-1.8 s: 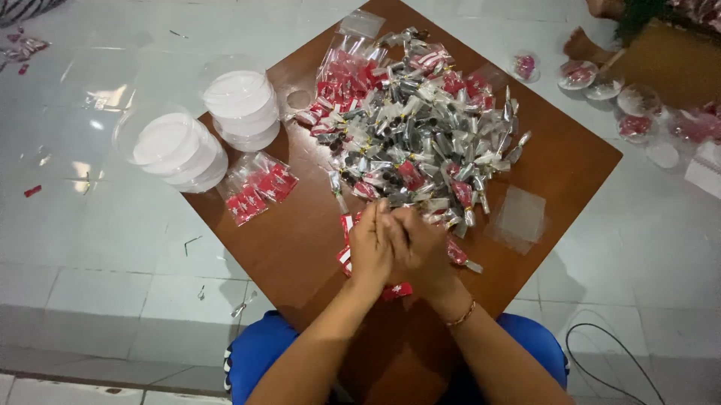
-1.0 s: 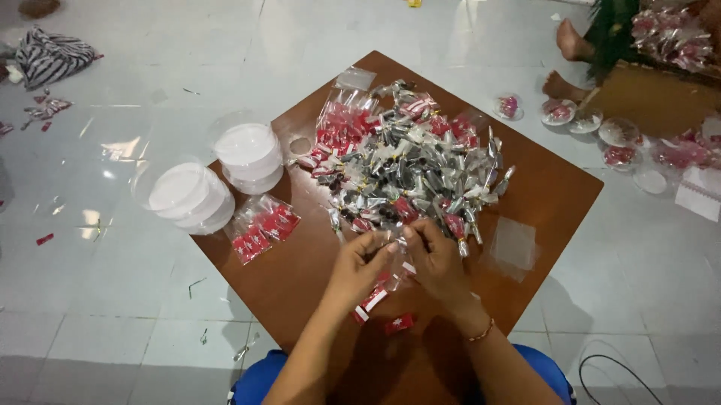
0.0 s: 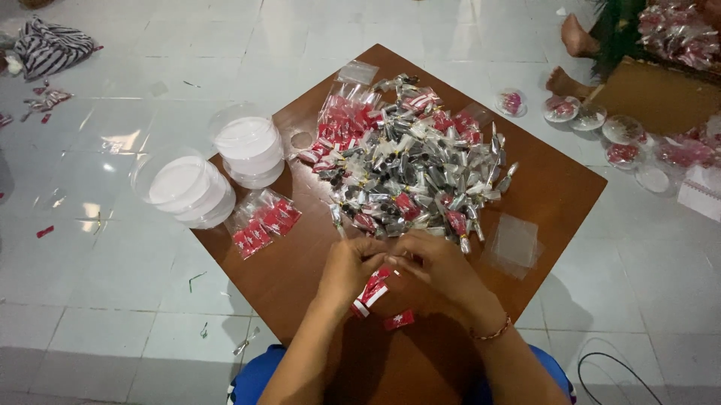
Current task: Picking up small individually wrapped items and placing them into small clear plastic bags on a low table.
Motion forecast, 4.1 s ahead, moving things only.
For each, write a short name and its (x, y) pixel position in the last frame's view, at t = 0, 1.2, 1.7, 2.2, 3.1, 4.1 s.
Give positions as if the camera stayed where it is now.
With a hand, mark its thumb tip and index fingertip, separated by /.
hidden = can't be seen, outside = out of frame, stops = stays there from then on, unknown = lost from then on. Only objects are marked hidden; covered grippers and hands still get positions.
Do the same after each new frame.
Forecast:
small clear plastic bag: (389, 254) (361, 230) (370, 230) (376, 231) (392, 236) (393, 242)
red wrapped packet: hidden hidden hidden (408, 248) (410, 224) (400, 246)
left hand: (391, 258)/(394, 247) (357, 230)/(354, 217) (369, 231)/(363, 217) (367, 229)/(360, 216) (385, 246)/(383, 227) (387, 252)/(386, 233)
right hand: (394, 263)/(394, 259) (388, 277)/(387, 264) (382, 294)/(383, 271) (407, 252)/(409, 235) (412, 230)/(417, 219) (410, 255)/(408, 244)

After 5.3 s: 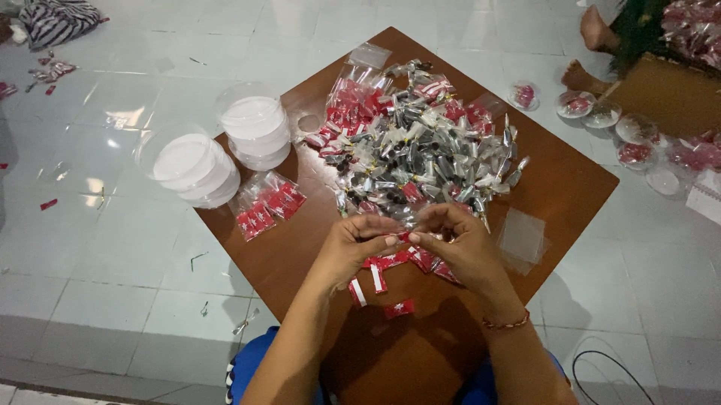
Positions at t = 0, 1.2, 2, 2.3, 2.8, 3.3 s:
small clear plastic bag: (403, 226) (407, 221) (423, 216) (417, 215) (410, 211) (408, 211)
red wrapped packet: (403, 236) (404, 234) (420, 225) (412, 224) (406, 221) (407, 219)
bunch of clear bags filled with red packets: (356, 98) (356, 98) (356, 98) (361, 80) (368, 79) (364, 47)
left hand: (397, 240)/(396, 221) (397, 237)/(394, 220) (368, 98)/(315, 85) (368, 93)/(324, 74) (366, 99)/(360, 86) (358, 60)/(343, 56)
right hand: (412, 241)/(417, 220) (408, 231)/(418, 222) (451, 219)/(449, 214) (438, 220)/(439, 215) (432, 217)/(431, 213) (428, 218)/(427, 212)

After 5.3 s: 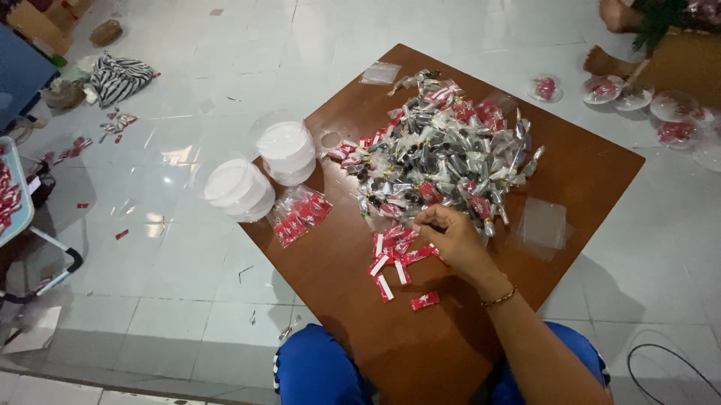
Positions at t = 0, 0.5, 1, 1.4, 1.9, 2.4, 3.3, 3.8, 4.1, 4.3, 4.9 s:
small clear plastic bag: (403, 228) (405, 223) (411, 215) (406, 216) (415, 222) (349, 201) (328, 192) (329, 203) (318, 205) (344, 207) (399, 215)
red wrapped packet: (402, 235) (404, 229) (409, 222) (404, 226) (411, 230) (357, 206) (336, 200) (338, 210) (332, 209) (357, 211) (393, 222)
right hand: (415, 229)/(415, 222) (423, 223)/(422, 214) (432, 213)/(432, 206) (426, 216)/(425, 213) (422, 231)/(426, 221) (454, 193)/(451, 184) (407, 189)/(427, 157) (416, 270)/(418, 257) (419, 263)/(425, 255) (427, 223)/(422, 217) (449, 187)/(447, 181)

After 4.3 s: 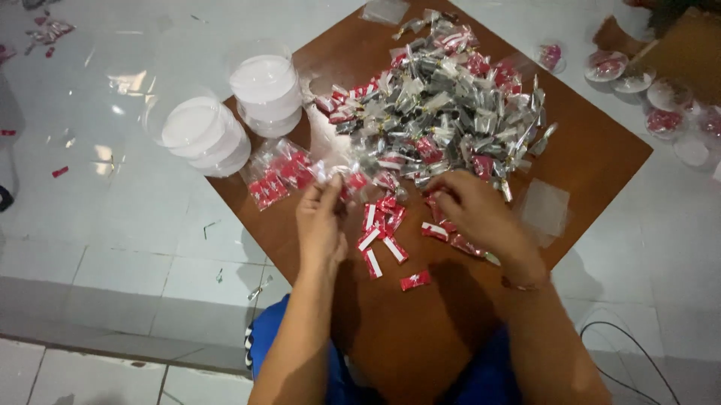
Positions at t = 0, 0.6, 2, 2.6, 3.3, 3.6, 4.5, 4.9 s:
small clear plastic bag: (341, 175) (408, 193) (430, 209) (429, 222) (431, 225) (431, 223) (380, 183) (391, 187)
red wrapped packet: (356, 181) (401, 200) (420, 213) hidden hidden hidden hidden hidden
red wrapped packet: hidden (468, 163) (440, 195) (418, 220) (417, 224) (409, 224) (355, 189) (362, 191)
left hand: (336, 176)/(333, 184) (387, 198)/(381, 190) (421, 225)/(414, 204) (425, 231)/(420, 209) (429, 240)/(424, 218) (428, 231)/(425, 215) (363, 186)/(358, 183) (373, 186)/(368, 178)
right hand: (437, 204)/(430, 195) (479, 168)/(476, 161) (442, 221)/(462, 189) (433, 227)/(432, 219) (434, 227)/(429, 223) (431, 230)/(429, 220) (404, 235)/(403, 231) (433, 196)/(426, 182)

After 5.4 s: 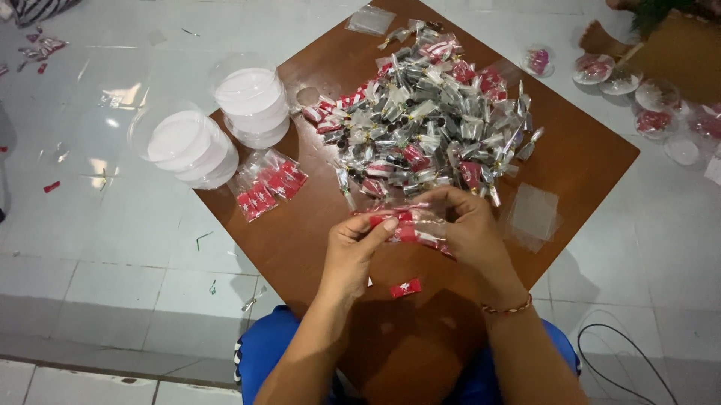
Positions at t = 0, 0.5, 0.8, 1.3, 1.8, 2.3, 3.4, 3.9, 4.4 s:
small clear plastic bag: (406, 216) (392, 210) (394, 208) (392, 208) (401, 214) (406, 224) (400, 217) (403, 220) (408, 228)
red wrapped packet: (384, 218) (367, 208) (368, 208) (371, 207) (383, 214) (390, 228) (379, 216) (385, 218) hidden
red wrapped packet: (420, 207) (449, 184) (436, 194) (435, 191) (420, 202) (412, 211) (431, 193) (418, 204) (412, 215)
left hand: (398, 221)/(394, 210) (375, 210)/(371, 202) (377, 209)/(373, 202) (371, 209)/(370, 210) (383, 212)/(382, 211) (407, 229)/(397, 207) (380, 219)/(374, 205) (389, 220)/(384, 206) (400, 236)/(394, 219)
right hand: (409, 220)/(415, 200) (468, 182)/(472, 176) (455, 189)/(460, 183) (452, 190)/(456, 184) (435, 201)/(439, 191) (425, 215)/(441, 198) (445, 201)/(448, 190) (430, 210)/(433, 199) (424, 224)/(435, 200)

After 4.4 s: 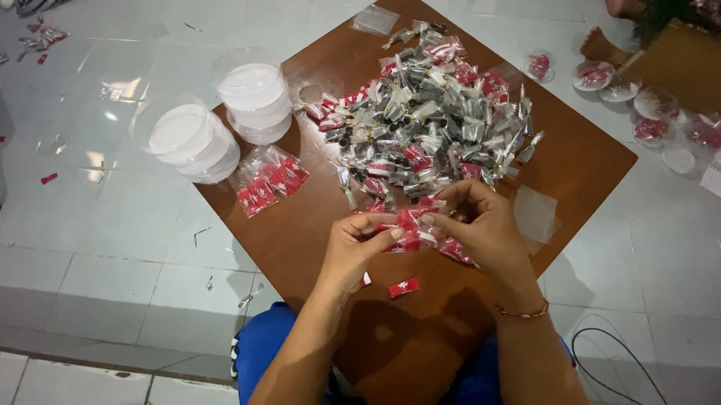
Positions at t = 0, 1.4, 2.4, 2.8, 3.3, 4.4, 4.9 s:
small clear plastic bag: (410, 226) (404, 241) (387, 234) (321, 198) (271, 196) stops
small clear plastic bag: hidden hidden hidden hidden hidden (529, 214) (411, 205)
left hand: (402, 234)/(396, 217) (412, 255)/(415, 237) (373, 230)/(361, 205) (310, 194)/(307, 189) (257, 201)/(259, 196) (387, 213)/(374, 188) (395, 210)/(393, 197)
right hand: (426, 222)/(438, 199) (407, 244)/(405, 231) (405, 223)/(403, 215) (411, 217)/(410, 203) (494, 192)/(492, 183) (557, 212)/(566, 204) (424, 209)/(420, 202)

